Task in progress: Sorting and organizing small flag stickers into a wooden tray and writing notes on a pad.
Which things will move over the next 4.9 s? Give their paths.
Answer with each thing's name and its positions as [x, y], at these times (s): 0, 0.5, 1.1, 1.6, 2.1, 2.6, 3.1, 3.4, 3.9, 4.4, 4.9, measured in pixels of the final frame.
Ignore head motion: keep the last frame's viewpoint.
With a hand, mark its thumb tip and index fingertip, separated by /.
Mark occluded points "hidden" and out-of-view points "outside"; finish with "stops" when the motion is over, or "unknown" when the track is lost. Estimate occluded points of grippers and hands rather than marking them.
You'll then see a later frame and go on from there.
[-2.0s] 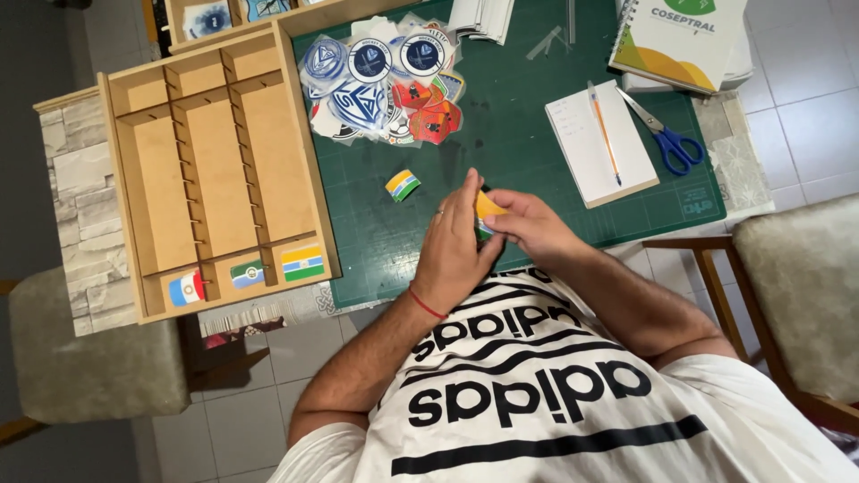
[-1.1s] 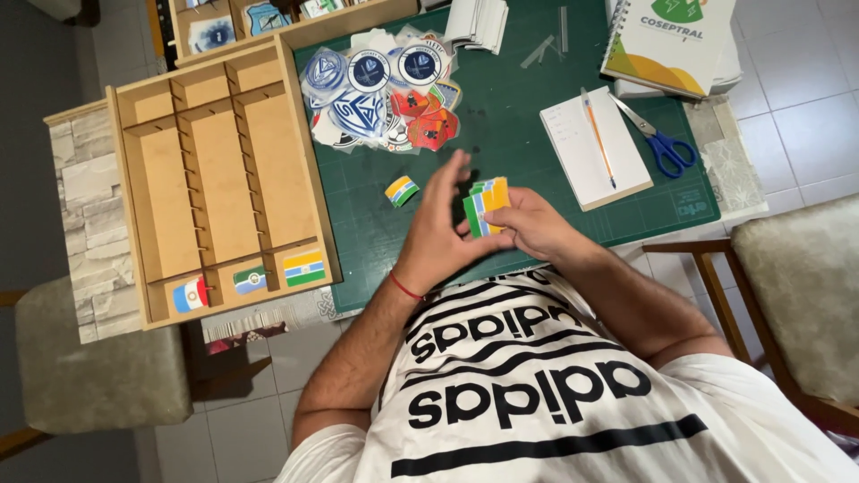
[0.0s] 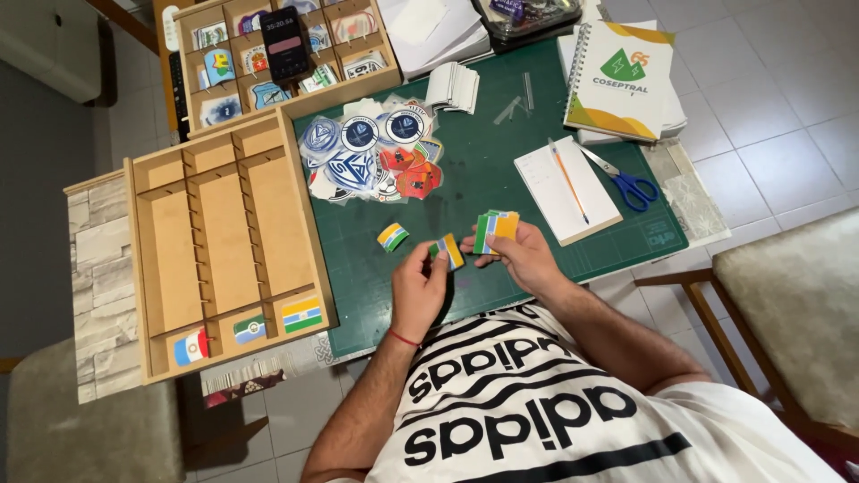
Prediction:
stack of yellow, blue and green flag stickers: [497, 231] [492, 237] [482, 247] [501, 224] [488, 237] [480, 254] [498, 229] [492, 228] [487, 238] [482, 247] [498, 227]
left hand: [443, 253]/[445, 245] [450, 266]/[441, 244] [463, 258]/[454, 242] [448, 256]/[446, 240] [447, 256]/[436, 239] [456, 263]/[449, 255] [438, 248]/[447, 239] [443, 252]/[447, 245] [441, 250]/[441, 243] [452, 258]/[448, 255] [446, 252]/[444, 245]
right hand: [484, 239]/[474, 229] [474, 251]/[475, 242] [464, 268]/[470, 257] [492, 229]/[482, 215] [470, 249]/[475, 243] [458, 274]/[464, 264] [496, 236]/[480, 217] [484, 240]/[474, 222] [469, 254]/[475, 242] [464, 268]/[471, 253] [493, 235]/[482, 214]

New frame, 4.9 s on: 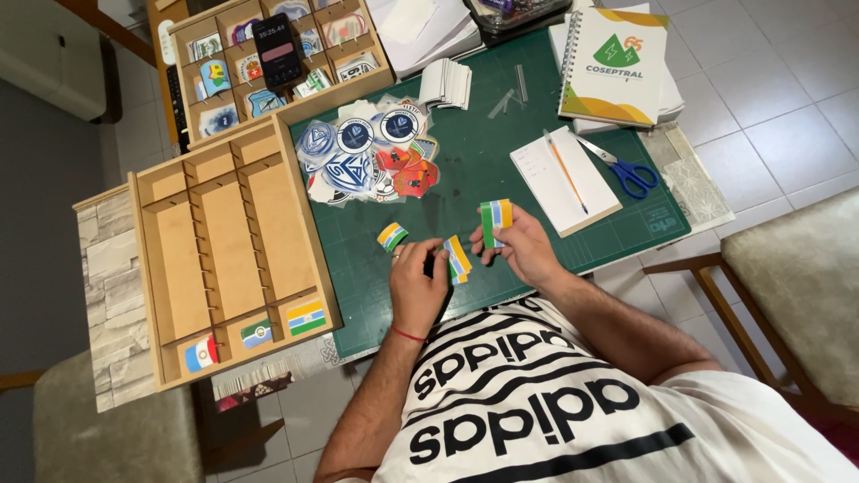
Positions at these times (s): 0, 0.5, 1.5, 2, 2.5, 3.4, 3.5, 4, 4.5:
stack of yellow, blue and green flag stickers: [497, 223] [489, 228] [492, 221] [494, 224] [484, 237] [495, 224] [494, 224] [485, 231] [476, 246]
left hand: [445, 250]/[443, 243] [440, 251]/[435, 240] [440, 251]/[435, 243] [447, 256]/[440, 238] [437, 248]/[441, 240] [438, 248]/[437, 241] [437, 248]/[435, 240] [437, 249]/[428, 234] [459, 260]/[448, 247]
right hand: [492, 231]/[480, 210] [478, 242]/[477, 227] [478, 235]/[476, 219] [485, 234]/[477, 211] [467, 252]/[469, 236] [490, 230]/[483, 218] [487, 232]/[480, 214] [472, 245]/[470, 224] [463, 265]/[464, 249]

